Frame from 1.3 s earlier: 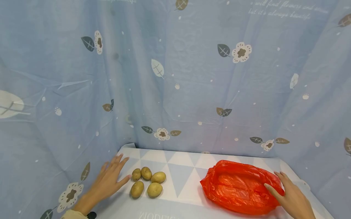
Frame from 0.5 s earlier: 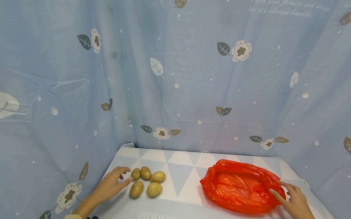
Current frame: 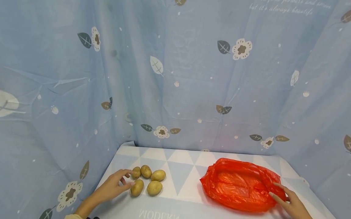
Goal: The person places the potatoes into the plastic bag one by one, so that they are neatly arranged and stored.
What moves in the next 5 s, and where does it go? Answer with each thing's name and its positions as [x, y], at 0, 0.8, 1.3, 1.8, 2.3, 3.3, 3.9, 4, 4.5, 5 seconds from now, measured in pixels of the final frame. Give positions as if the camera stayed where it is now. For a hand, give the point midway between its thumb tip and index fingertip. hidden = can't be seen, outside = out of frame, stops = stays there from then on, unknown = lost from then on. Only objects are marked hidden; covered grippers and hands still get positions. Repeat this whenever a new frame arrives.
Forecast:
yellow-brown potato: [137, 187] [137, 187] [138, 187] [138, 188] [138, 187] [151, 177] [164, 174] [167, 173] [181, 171] [192, 170]
left hand: [133, 179] [137, 188] [139, 188] [139, 189] [140, 189] [153, 178] [166, 175] [169, 175] [183, 172] [193, 172]

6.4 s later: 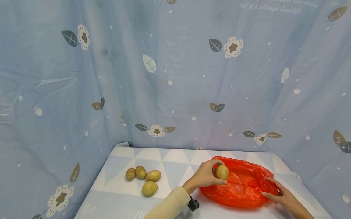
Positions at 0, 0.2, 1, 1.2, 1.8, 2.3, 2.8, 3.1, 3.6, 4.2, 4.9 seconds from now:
yellow-brown potato: [222, 172] [225, 173] [226, 171] [231, 172] [243, 179] stops
left hand: [225, 175] [228, 175] [228, 173] [233, 174] [246, 181] [245, 181] [244, 181] [244, 180] [246, 174] [215, 158] [183, 158]

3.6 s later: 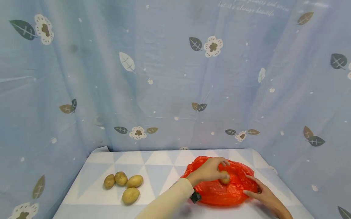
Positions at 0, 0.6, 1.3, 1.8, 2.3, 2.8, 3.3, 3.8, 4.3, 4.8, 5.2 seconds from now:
left hand: [228, 172] [198, 159] [165, 161] [145, 165] [129, 171] [115, 173] [109, 175] [109, 179] [110, 182] stops

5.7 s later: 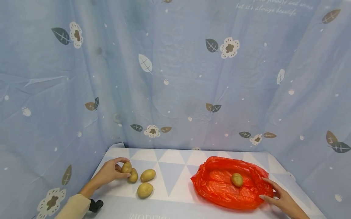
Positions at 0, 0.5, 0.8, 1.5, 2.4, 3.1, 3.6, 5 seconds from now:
yellow-brown potato: [127, 168] [134, 167] [139, 167] [157, 165] [179, 165] [200, 168] [215, 172] [226, 177]
left hand: [128, 168] [134, 168] [140, 168] [158, 167] [180, 168] [201, 171] [217, 174] [228, 177]

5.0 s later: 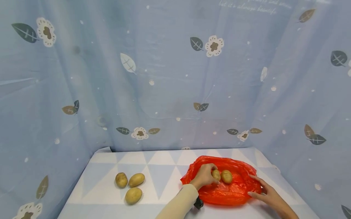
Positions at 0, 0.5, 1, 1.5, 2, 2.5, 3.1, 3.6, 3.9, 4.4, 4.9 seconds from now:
left hand: [218, 176] [218, 176] [218, 172] [217, 171] [200, 164] [175, 158] [152, 160] [136, 163] [126, 165] [123, 173] [123, 175]

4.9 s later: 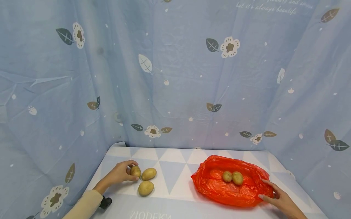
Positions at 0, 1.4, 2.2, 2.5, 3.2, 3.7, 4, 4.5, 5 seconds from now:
yellow-brown potato: [135, 172] [136, 169] [143, 167] [148, 167] [156, 168] [166, 169] [173, 167] [189, 165] [200, 166]
left hand: [136, 173] [138, 170] [146, 168] [150, 168] [158, 170] [168, 170] [176, 169] [191, 168] [203, 169]

